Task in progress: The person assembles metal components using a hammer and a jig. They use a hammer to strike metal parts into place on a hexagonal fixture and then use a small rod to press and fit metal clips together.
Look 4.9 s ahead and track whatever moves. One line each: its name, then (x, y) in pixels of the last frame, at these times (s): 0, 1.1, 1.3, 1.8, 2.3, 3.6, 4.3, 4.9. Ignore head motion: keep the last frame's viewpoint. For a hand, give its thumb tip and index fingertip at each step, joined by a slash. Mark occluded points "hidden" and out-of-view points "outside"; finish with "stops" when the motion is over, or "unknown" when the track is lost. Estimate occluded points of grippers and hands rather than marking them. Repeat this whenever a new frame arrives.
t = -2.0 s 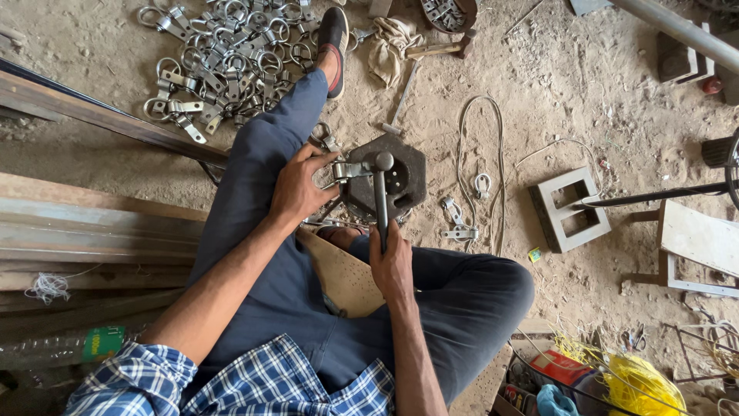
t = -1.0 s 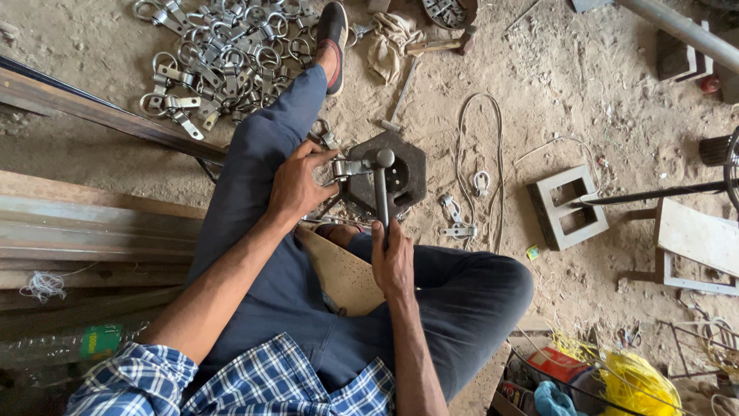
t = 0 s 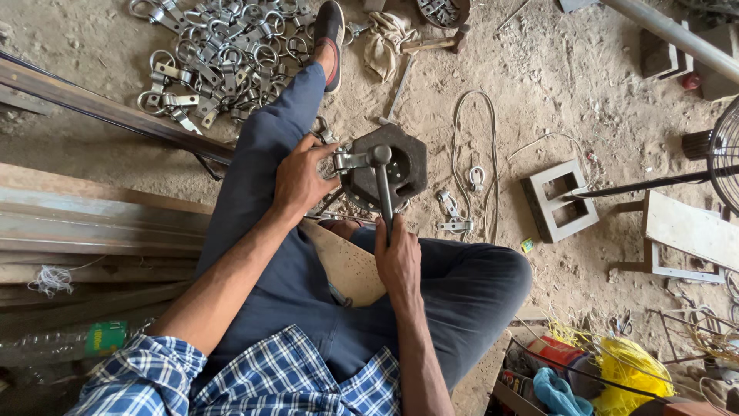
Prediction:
ball-peen hammer with dark metal handle: (383, 187) (380, 165) (371, 166) (393, 154) (371, 175) (374, 183) (408, 187) (383, 181)
right hand: (378, 224)/(394, 216) (373, 203)/(393, 192) (367, 204)/(384, 200) (379, 204)/(402, 191) (365, 212)/(386, 201) (367, 220)/(386, 210) (385, 216)/(396, 205) (374, 218)/(390, 210)

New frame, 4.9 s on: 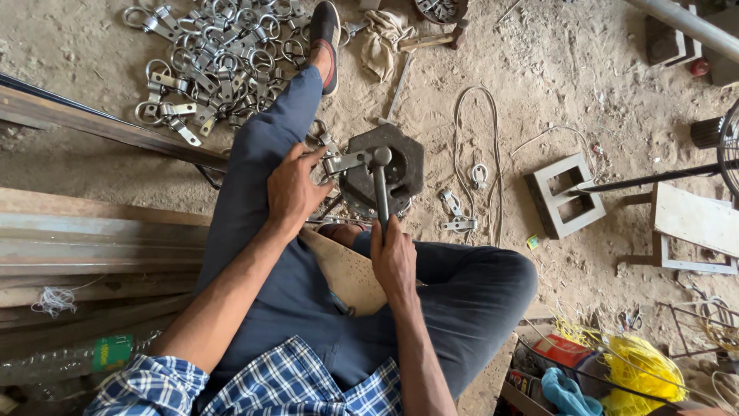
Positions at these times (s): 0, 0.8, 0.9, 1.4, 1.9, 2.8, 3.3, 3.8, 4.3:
ball-peen hammer with dark metal handle: (381, 188) (378, 177) (374, 172) (369, 178) (413, 185) (390, 205) (387, 204) (368, 188) (378, 194)
steel clip with ring: (336, 164) (335, 165) (334, 166) (332, 165) (337, 155) (347, 175) stops
left hand: (334, 182)/(324, 146) (333, 183)/(324, 148) (332, 185)/(322, 149) (331, 183)/(320, 150) (333, 175)/(320, 154) (341, 194)/(337, 173) (339, 185)/(330, 152) (336, 187)/(332, 154) (337, 190)/(332, 158)
right hand: (374, 226)/(390, 217) (374, 214)/(388, 206) (370, 213)/(388, 200) (364, 213)/(381, 206) (399, 218)/(399, 225) (381, 247)/(394, 243) (384, 239)/(388, 244) (366, 224)/(379, 231) (374, 232)/(386, 219)

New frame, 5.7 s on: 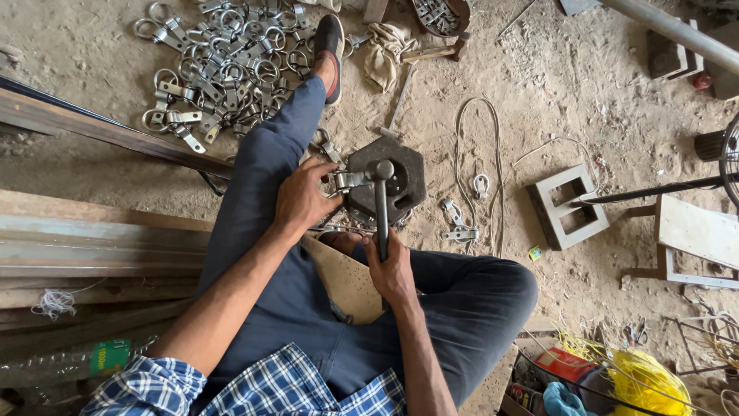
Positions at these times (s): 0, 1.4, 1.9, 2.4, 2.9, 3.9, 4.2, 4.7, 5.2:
ball-peen hammer with dark metal handle: (381, 203) (378, 202) (393, 199) (389, 199) (399, 199) (404, 197) (385, 195) (390, 200) (378, 195)
left hand: (340, 197)/(334, 164) (334, 193)/(333, 167) (334, 189)/(334, 162) (335, 189)/(332, 163) (333, 185)/(332, 164) (329, 185)/(333, 163) stops
right hand: (366, 238)/(375, 241) (368, 236)/(388, 201) (380, 231)/(397, 197) (378, 233)/(395, 196) (383, 231)/(402, 197) (386, 227)/(406, 195) (377, 230)/(391, 191) (382, 234)/(396, 199) (373, 234)/(386, 194)

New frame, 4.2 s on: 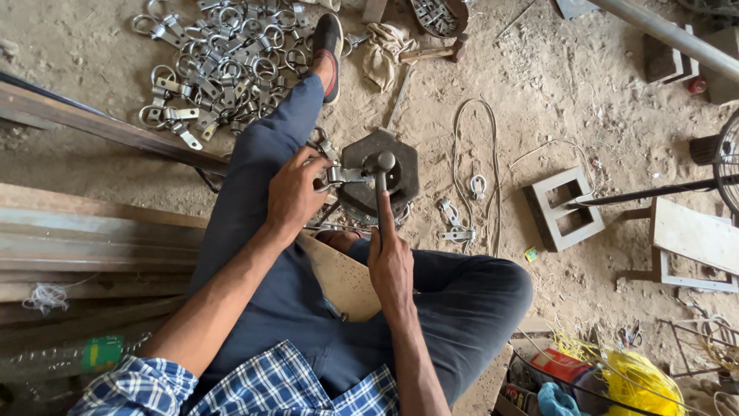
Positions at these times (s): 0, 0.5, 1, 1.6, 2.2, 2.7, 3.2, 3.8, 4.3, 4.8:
ball-peen hammer with dark metal handle: (382, 194) (387, 199) (376, 194) (383, 199) (389, 189) (375, 202) (389, 203) stops
left hand: (325, 184)/(329, 162) (324, 183)/(327, 161) (321, 183)/(324, 161) (320, 185)/(321, 159) (317, 181)/(321, 156) (318, 185)/(313, 153) (336, 198)/(334, 177) (340, 205)/(347, 185) (339, 206)/(343, 187) (328, 183)/(320, 144)
right hand: (374, 229)/(388, 190) (379, 233)/(394, 198) (370, 233)/(384, 193) (378, 236)/(390, 197) (377, 227)/(391, 189) (371, 238)/(389, 200) (384, 239)/(401, 203) (379, 246)/(399, 208) (385, 247)/(403, 207) (388, 241)/(403, 209)

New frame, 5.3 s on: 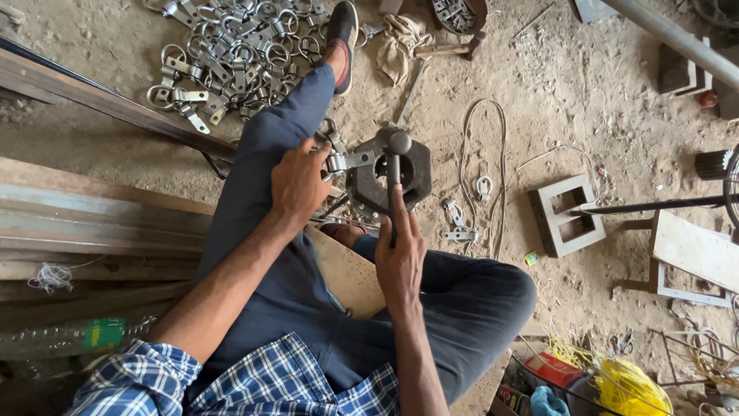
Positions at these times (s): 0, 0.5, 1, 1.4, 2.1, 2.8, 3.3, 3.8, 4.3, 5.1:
ball-peen hammer with dark metal handle: (394, 178) (377, 178) (378, 182) (382, 180) (378, 182) (386, 192) (384, 179) (381, 181) (383, 185) (444, 169)
left hand: (328, 175)/(326, 141) (330, 179)/(330, 137) (338, 177)/(338, 142) (331, 178)/(337, 146) (337, 178)/(337, 146) (338, 155)/(333, 147) (346, 163)/(336, 150) (341, 179)/(339, 144) (336, 183)/(340, 146) (335, 181)/(340, 143)
right hand: (386, 219)/(398, 185) (374, 217)/(382, 181) (376, 220)/(383, 183) (378, 212)/(387, 178) (376, 220)/(383, 183) (381, 227)/(392, 196) (379, 217)/(388, 182) (378, 217)/(387, 183) (381, 222)/(389, 185) (418, 212)/(448, 185)

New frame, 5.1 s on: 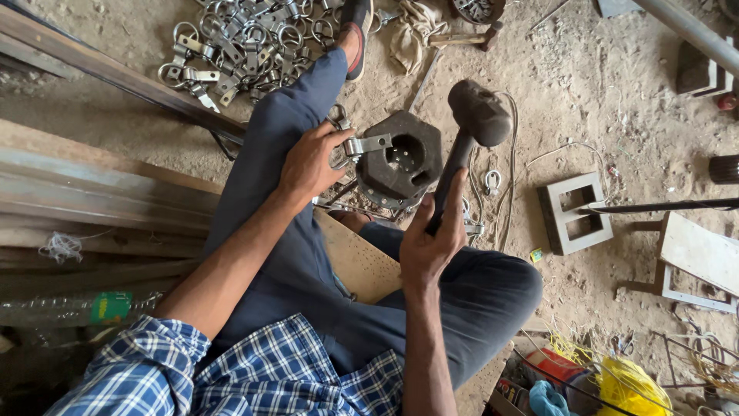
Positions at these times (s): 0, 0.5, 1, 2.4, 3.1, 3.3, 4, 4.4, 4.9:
ball-peen hammer with dark metal handle: (458, 157) (384, 156) (418, 164) (399, 158) (409, 170) (414, 172) (410, 185) (409, 182) (407, 189)
steel clip with ring: (357, 147) (352, 149) (349, 143) (349, 140) hidden hidden (162, 29) stops
left hand: (345, 168)/(352, 129) (346, 168)/(350, 134) (339, 162)/(343, 128) (342, 160)/(341, 127) (289, 46)/(247, 47) (359, 103)/(337, 86) (387, 133)/(381, 128) (379, 145)/(372, 135) (376, 145)/(374, 129)
right hand: (429, 200)/(461, 174) (384, 197)/(394, 159) (401, 202)/(422, 171) (395, 196)/(407, 162) (401, 205)/(419, 175) (403, 205)/(429, 179) (399, 228)/(439, 183) (405, 216)/(438, 169) (420, 170)/(440, 148)

